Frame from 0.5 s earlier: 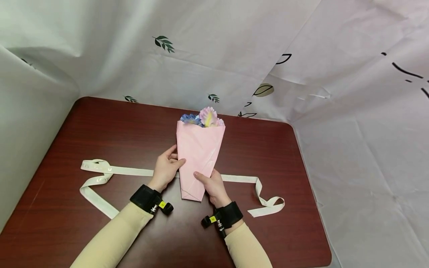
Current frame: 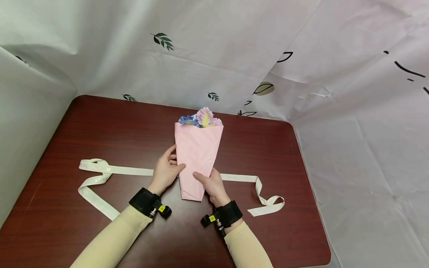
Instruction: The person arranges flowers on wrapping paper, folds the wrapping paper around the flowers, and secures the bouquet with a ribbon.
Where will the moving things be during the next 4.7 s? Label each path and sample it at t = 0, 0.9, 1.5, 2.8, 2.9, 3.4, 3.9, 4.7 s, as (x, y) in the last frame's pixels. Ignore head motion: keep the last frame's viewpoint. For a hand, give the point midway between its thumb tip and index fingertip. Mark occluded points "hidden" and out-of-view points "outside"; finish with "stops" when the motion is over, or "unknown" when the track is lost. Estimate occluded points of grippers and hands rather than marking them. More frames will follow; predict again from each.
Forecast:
long white ribbon: (151, 172) (151, 172) (151, 172) (151, 172) (151, 172) (173, 180) stops
left hand: (180, 154) (179, 160) (188, 166) (199, 184) (199, 183) (167, 170) (146, 177) (138, 159)
right hand: (196, 170) (201, 172) (206, 167) (207, 170) (207, 169) (226, 175) (235, 182) (239, 169)

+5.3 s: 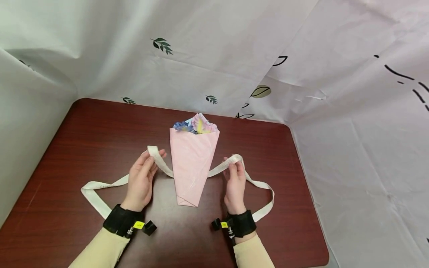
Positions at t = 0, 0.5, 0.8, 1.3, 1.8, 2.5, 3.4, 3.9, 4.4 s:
long white ribbon: (171, 174) (198, 160) (200, 160) (194, 170) (195, 171) (199, 172) (196, 169) (199, 169) (199, 172)
left hand: (154, 153) (197, 170) stops
right hand: (232, 161) (193, 170) (193, 173) (199, 164) (205, 160) (198, 173) (201, 171) (202, 174) (196, 176)

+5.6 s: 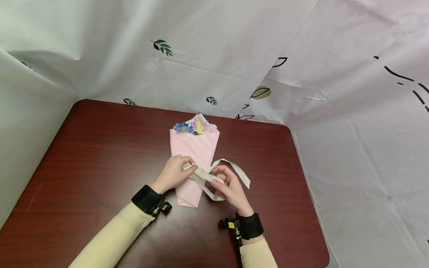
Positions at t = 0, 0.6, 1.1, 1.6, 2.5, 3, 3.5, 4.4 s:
long white ribbon: (199, 173) (199, 174) (198, 172) (199, 172) (193, 170) (191, 170) (187, 170) (191, 174)
left hand: (196, 169) (195, 169) (193, 169) (196, 170) (188, 161) (170, 166) (155, 167) (137, 170)
right hand: (213, 178) (232, 176) (272, 159) (206, 171) (205, 172) (211, 173) (220, 173) (227, 176)

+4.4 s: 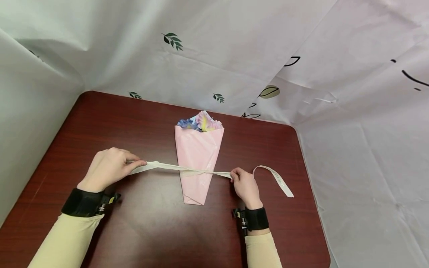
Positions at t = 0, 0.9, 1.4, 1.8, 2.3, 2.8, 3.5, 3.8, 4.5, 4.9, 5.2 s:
flower bouquet wrapped in pink paper: (198, 154) (195, 150) (195, 151) (192, 150) (190, 149) (189, 152) (189, 152) (189, 152) (195, 151) stops
left hand: (142, 166) (127, 168) (118, 168) (112, 167) (101, 159) unknown
right hand: (232, 175) (245, 178) (257, 180) (253, 181) (254, 185) (240, 190) (205, 183) (215, 183) (218, 187) stops

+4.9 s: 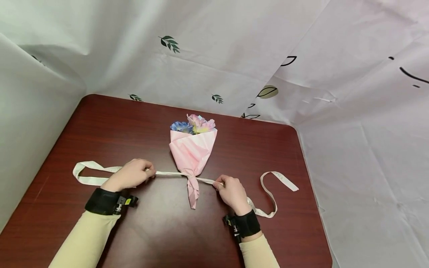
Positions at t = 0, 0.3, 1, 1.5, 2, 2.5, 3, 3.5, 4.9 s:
left hand: (153, 174) (151, 172) (181, 164) (173, 178) (162, 165) (149, 163) (139, 169) (142, 170) (176, 155)
right hand: (215, 186) (215, 186) (209, 189) (209, 190) (209, 190) (208, 190) (208, 190) (208, 190) (206, 194)

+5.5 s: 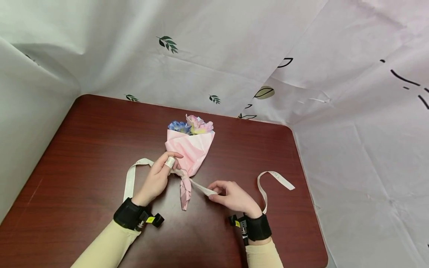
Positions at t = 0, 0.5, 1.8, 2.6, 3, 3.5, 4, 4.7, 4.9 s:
left hand: (177, 159) (181, 164) (178, 164) (181, 162) (177, 161) (172, 164) (171, 163) (177, 170) (180, 173)
right hand: (208, 198) (205, 196) (204, 194) (203, 192) (202, 193) (209, 201) (221, 204) (224, 168) (210, 149)

